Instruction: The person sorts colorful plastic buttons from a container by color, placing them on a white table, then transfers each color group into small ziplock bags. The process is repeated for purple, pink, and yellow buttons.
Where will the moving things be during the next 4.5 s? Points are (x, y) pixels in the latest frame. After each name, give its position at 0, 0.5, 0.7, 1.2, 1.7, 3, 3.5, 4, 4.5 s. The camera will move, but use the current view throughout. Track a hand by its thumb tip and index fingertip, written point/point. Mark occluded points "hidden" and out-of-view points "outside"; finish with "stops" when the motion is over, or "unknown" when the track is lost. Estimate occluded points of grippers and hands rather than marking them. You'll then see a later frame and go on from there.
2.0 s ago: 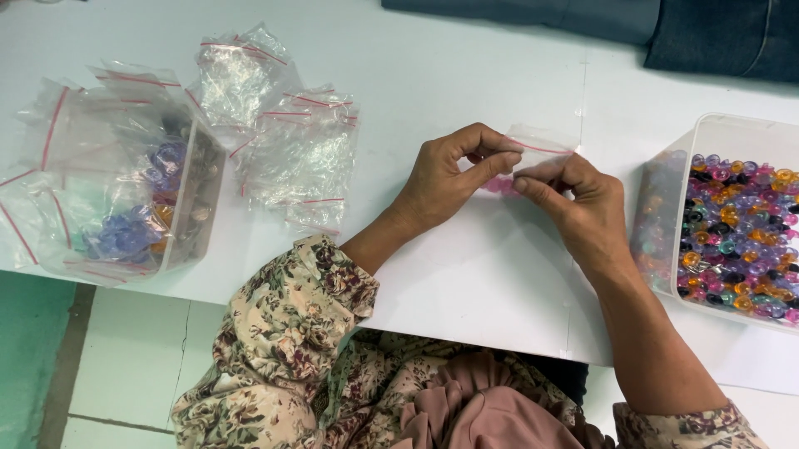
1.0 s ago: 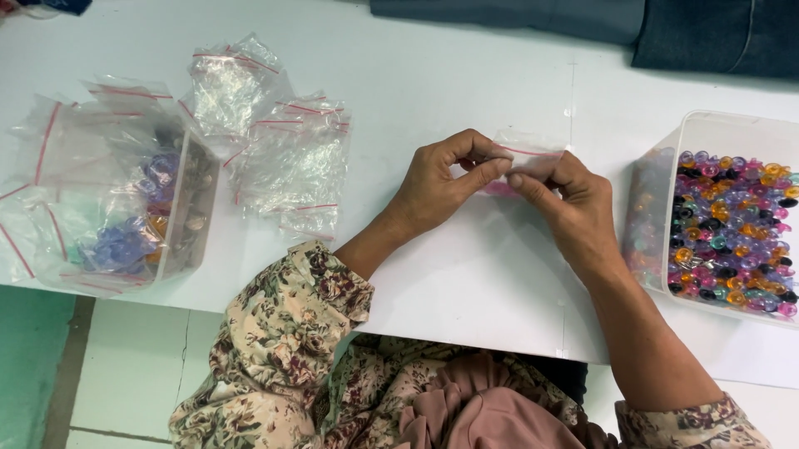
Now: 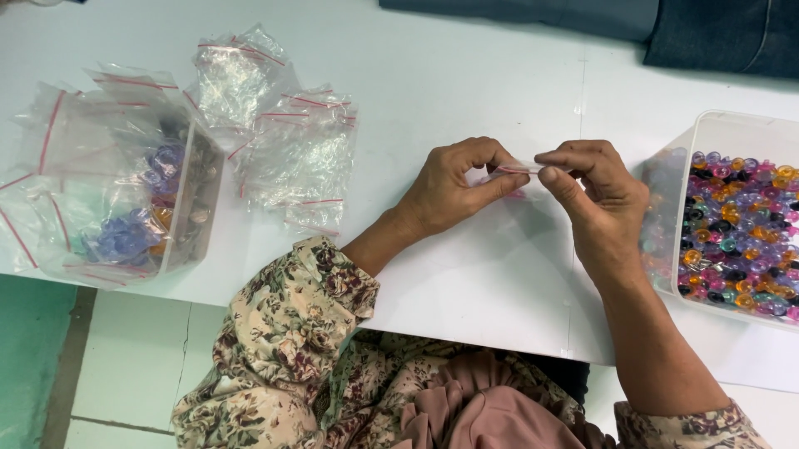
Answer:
ziplock bag of pink buttons: (519, 176) (524, 176) (522, 175) (497, 176) (345, 234) (132, 243) (125, 252) stops
left hand: (525, 180)/(518, 177) (520, 172)/(519, 161) (511, 162)/(512, 153) (483, 151)/(482, 144) (279, 255)/(282, 245) (142, 303)/(130, 294) (217, 290)/(217, 272) (668, 269)/(694, 261) (693, 201)/(698, 217)
right hand: (543, 166)/(543, 155) (508, 189)/(517, 176) (502, 194)/(506, 184) (504, 195)/(501, 182) (368, 243)/(363, 230) (147, 248)/(158, 238) (255, 261)/(237, 247) (769, 259)/(761, 223) (789, 245)/(766, 213)

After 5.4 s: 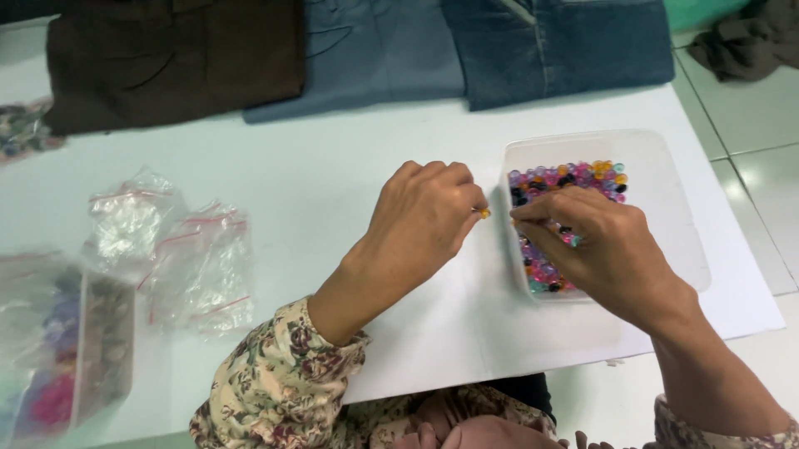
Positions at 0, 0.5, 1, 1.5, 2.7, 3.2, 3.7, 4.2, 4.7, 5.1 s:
amber button: (483, 213) (425, 223) (380, 231) stops
amber button: hidden hidden hidden hidden (430, 262) (400, 250) stops
amber button: hidden hidden hidden hidden hidden hidden hidden hidden (464, 245) (389, 278)
left hand: (473, 214)/(474, 210) (375, 238)/(377, 230) (491, 215)/(501, 211) (558, 215)/(560, 223) (387, 262)/(381, 258) (388, 269)/(380, 258) (535, 214)/(550, 223) (566, 199)/(569, 211) (467, 254)/(458, 242) (387, 286)/(384, 272)
right hand: (525, 232)/(521, 220) (408, 234)/(402, 232) (550, 215)/(546, 199) (608, 217)/(602, 231) (431, 268)/(420, 256) (410, 258)/(406, 246) (604, 209)/(597, 196) (621, 219)/(612, 226) (536, 243)/(528, 233) (409, 278)/(400, 275)

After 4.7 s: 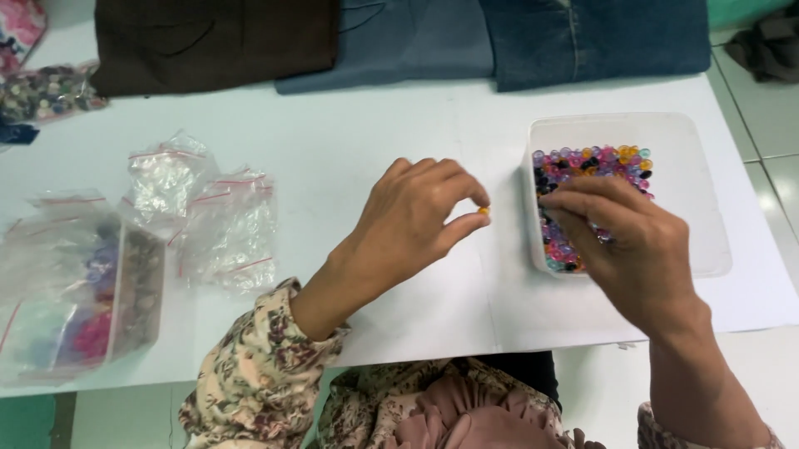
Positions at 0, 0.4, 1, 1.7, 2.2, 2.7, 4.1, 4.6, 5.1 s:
amber button: (483, 211) (407, 247) (399, 244) stops
amber button: hidden hidden hidden hidden (415, 261) (400, 264) stops
amber button: hidden hidden hidden hidden (479, 272) (416, 264) stops
left hand: (485, 220)/(478, 207) (404, 255)/(402, 241) (521, 233)/(519, 225) (574, 198)/(574, 208) (413, 264)/(407, 254) (401, 271)/(394, 256) (595, 215)/(598, 232) (404, 296)/(396, 288) (343, 293)/(337, 281)
right hand: (554, 211)/(547, 200) (426, 247)/(417, 244) (570, 233)/(570, 220) (591, 230)/(603, 239) (480, 285)/(485, 264) (432, 271)/(429, 261) (632, 226)/(636, 215) (442, 286)/(441, 281) (397, 283)/(396, 274)

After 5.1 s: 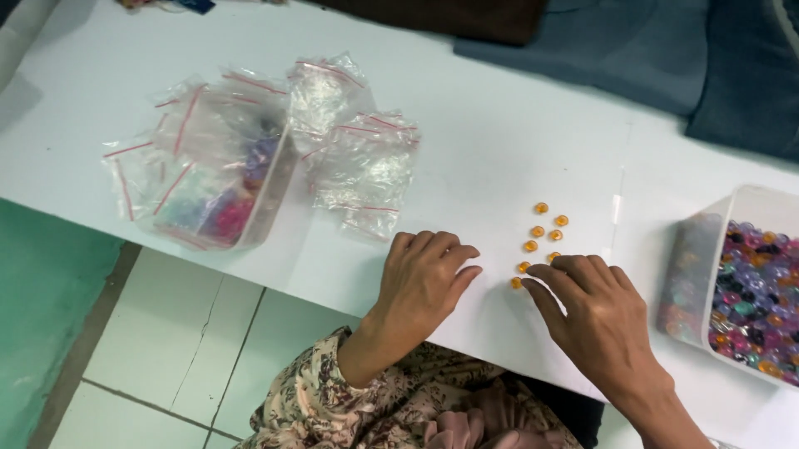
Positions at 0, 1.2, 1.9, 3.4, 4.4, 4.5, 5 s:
clear ziplock bag with red strip: hidden (352, 216) (521, 197) (537, 184) (542, 208) (542, 208) (542, 201)
amber button: (541, 208) (541, 208) (541, 208) (541, 208) (569, 208) hidden hidden
amber button: (561, 221) (561, 221) (561, 221) (561, 221) (587, 214) (590, 213) hidden
left hand: (478, 270)/(473, 255) (370, 249)/(367, 237) (517, 200)/(527, 195) (553, 211)/(559, 161) (555, 235)/(565, 183) stops
right hand: (532, 283)/(535, 273) (369, 197)/(368, 192) (525, 252)/(523, 245) (610, 209)/(609, 192) (579, 215)/(587, 191) (579, 214)/(591, 189) (593, 207)/(599, 189)

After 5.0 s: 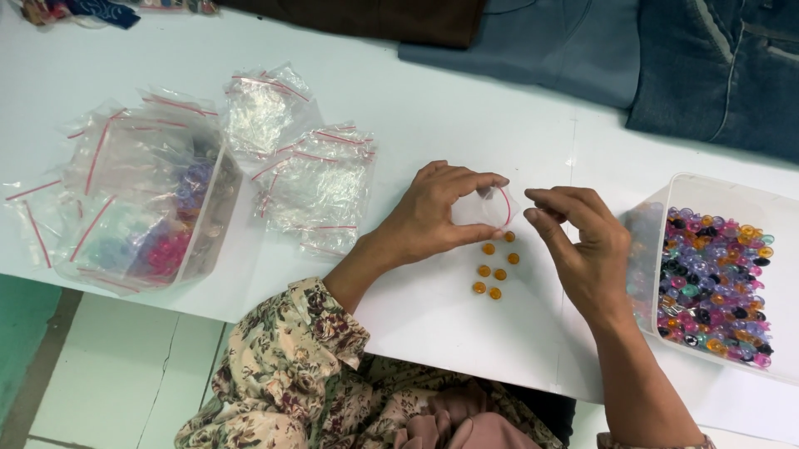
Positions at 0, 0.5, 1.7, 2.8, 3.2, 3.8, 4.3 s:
clear ziplock bag with red strip: (483, 207) (481, 205) (472, 187) (485, 220) (475, 199) (467, 191) (486, 226)
amber button: (483, 271) (483, 271) (483, 271) (483, 271) (483, 271) (504, 250) (524, 231)
amber button: (499, 274) (499, 274) (499, 274) (499, 274) (499, 274) (515, 253) (530, 233)
left hand: (498, 236)/(502, 183) (500, 232)/(503, 178) (489, 216)/(492, 162) (503, 247)/(506, 196) (495, 230)/(499, 173) (484, 222)/(488, 162) (501, 255)/(512, 200)
right hand: (531, 210)/(535, 191) (501, 241)/(498, 229) (508, 250)/(510, 233) (525, 228)/(524, 209) (532, 226)/(529, 209) (487, 278)/(478, 267) (525, 237)/(529, 223)

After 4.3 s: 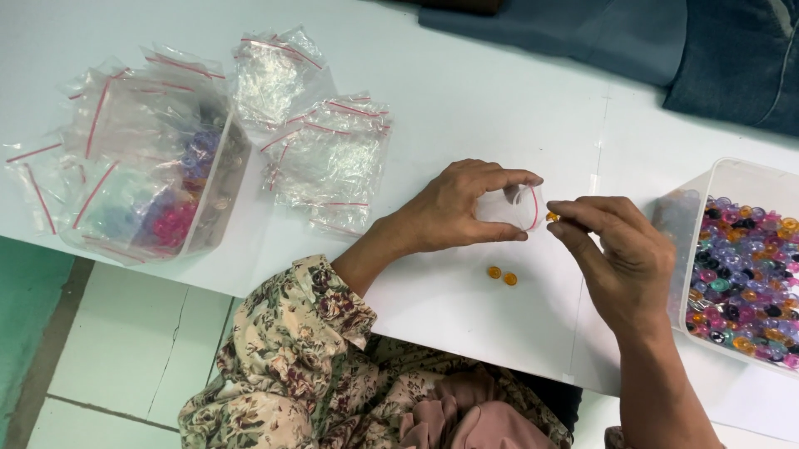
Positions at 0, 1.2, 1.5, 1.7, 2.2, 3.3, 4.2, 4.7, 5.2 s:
clear ziplock bag with red strip: (509, 208) (492, 169) (502, 188) (512, 207) (515, 218) (576, 184) (573, 187) (571, 191) (554, 194)
amber button: (493, 272) (497, 279) (547, 235) (561, 225) (551, 220) hidden hidden hidden hidden
amber button: (509, 278) (546, 247) (557, 237) (570, 228) hidden hidden hidden hidden hidden
left hand: (523, 240)/(539, 182) (511, 203)/(515, 138) (521, 219)/(529, 160) (526, 237)/(540, 180) (529, 251)/(548, 192) (538, 233)/(552, 206) (538, 221)/(546, 207) (535, 234)/(538, 220) (534, 217)/(531, 212)
right hand: (551, 223)/(557, 207) (501, 291)/(495, 278) (541, 245)/(545, 226) (556, 233)/(567, 216) (555, 232)/(566, 211) (570, 219)/(574, 204) (561, 217)/(563, 218) (557, 219)/(559, 206) (544, 219)/(548, 221)

